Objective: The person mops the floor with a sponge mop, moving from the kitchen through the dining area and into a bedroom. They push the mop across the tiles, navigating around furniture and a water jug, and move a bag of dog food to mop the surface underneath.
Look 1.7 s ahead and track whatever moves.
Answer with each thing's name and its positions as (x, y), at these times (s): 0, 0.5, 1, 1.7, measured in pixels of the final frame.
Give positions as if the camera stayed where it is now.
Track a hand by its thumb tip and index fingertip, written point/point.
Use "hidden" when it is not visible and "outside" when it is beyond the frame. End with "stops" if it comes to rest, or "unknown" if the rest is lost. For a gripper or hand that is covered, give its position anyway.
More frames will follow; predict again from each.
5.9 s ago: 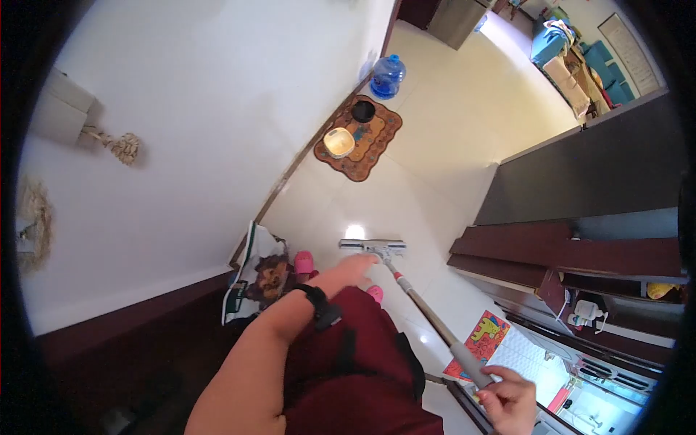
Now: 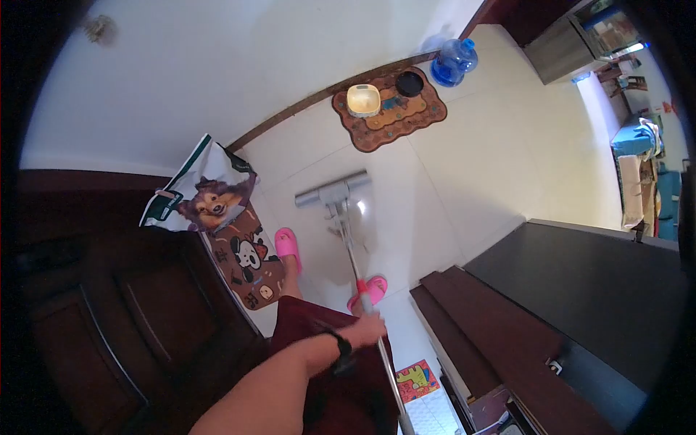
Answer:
sponge mop with grey and red handle: (364, 296) hidden hidden (263, 214)
white and green dog food bag: (203, 194) (203, 194) (207, 171) (217, 121)

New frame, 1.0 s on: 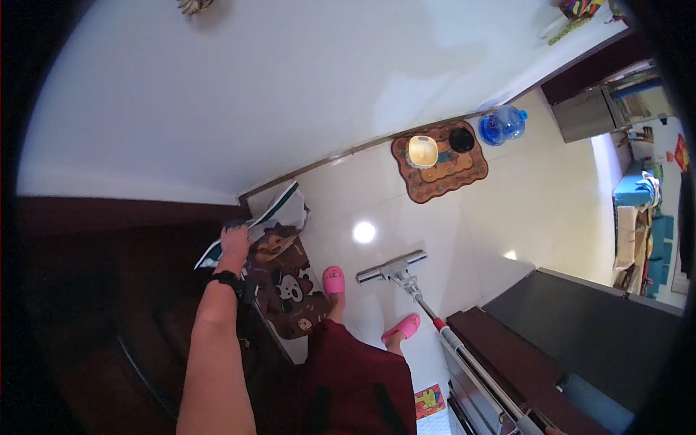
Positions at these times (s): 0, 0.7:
white and green dog food bag: (285, 216) (335, 183)

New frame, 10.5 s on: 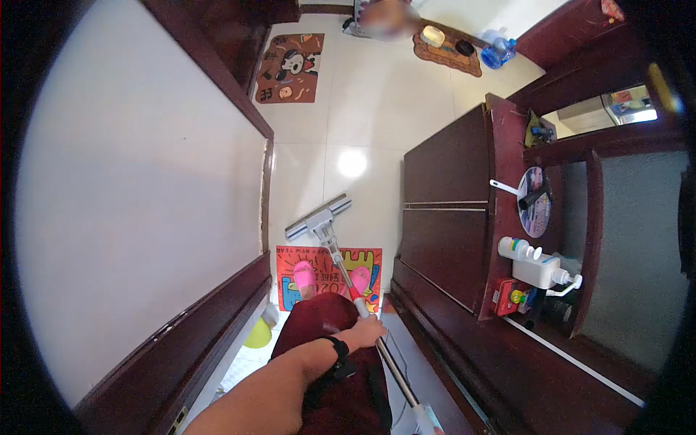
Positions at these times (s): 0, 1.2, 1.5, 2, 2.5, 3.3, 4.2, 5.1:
sponge mop with grey and red handle: (357, 297) (409, 238) (399, 221) (382, 257) (376, 285) (318, 266) (259, 270) (307, 282)
left hand: (374, 340)/(377, 335) (430, 268)/(431, 262) (421, 258)/(419, 251) (400, 285)/(396, 277) (383, 302)/(389, 296) (350, 259)/(349, 252) (333, 264)/(321, 262) (351, 272)/(343, 266)
right hand: outside/(440, 434) (588, 333)/(577, 343) (541, 380)/(544, 370) (442, 429)/(442, 425) outside (245, 363)/(265, 376) outside (440, 421)/(453, 413)

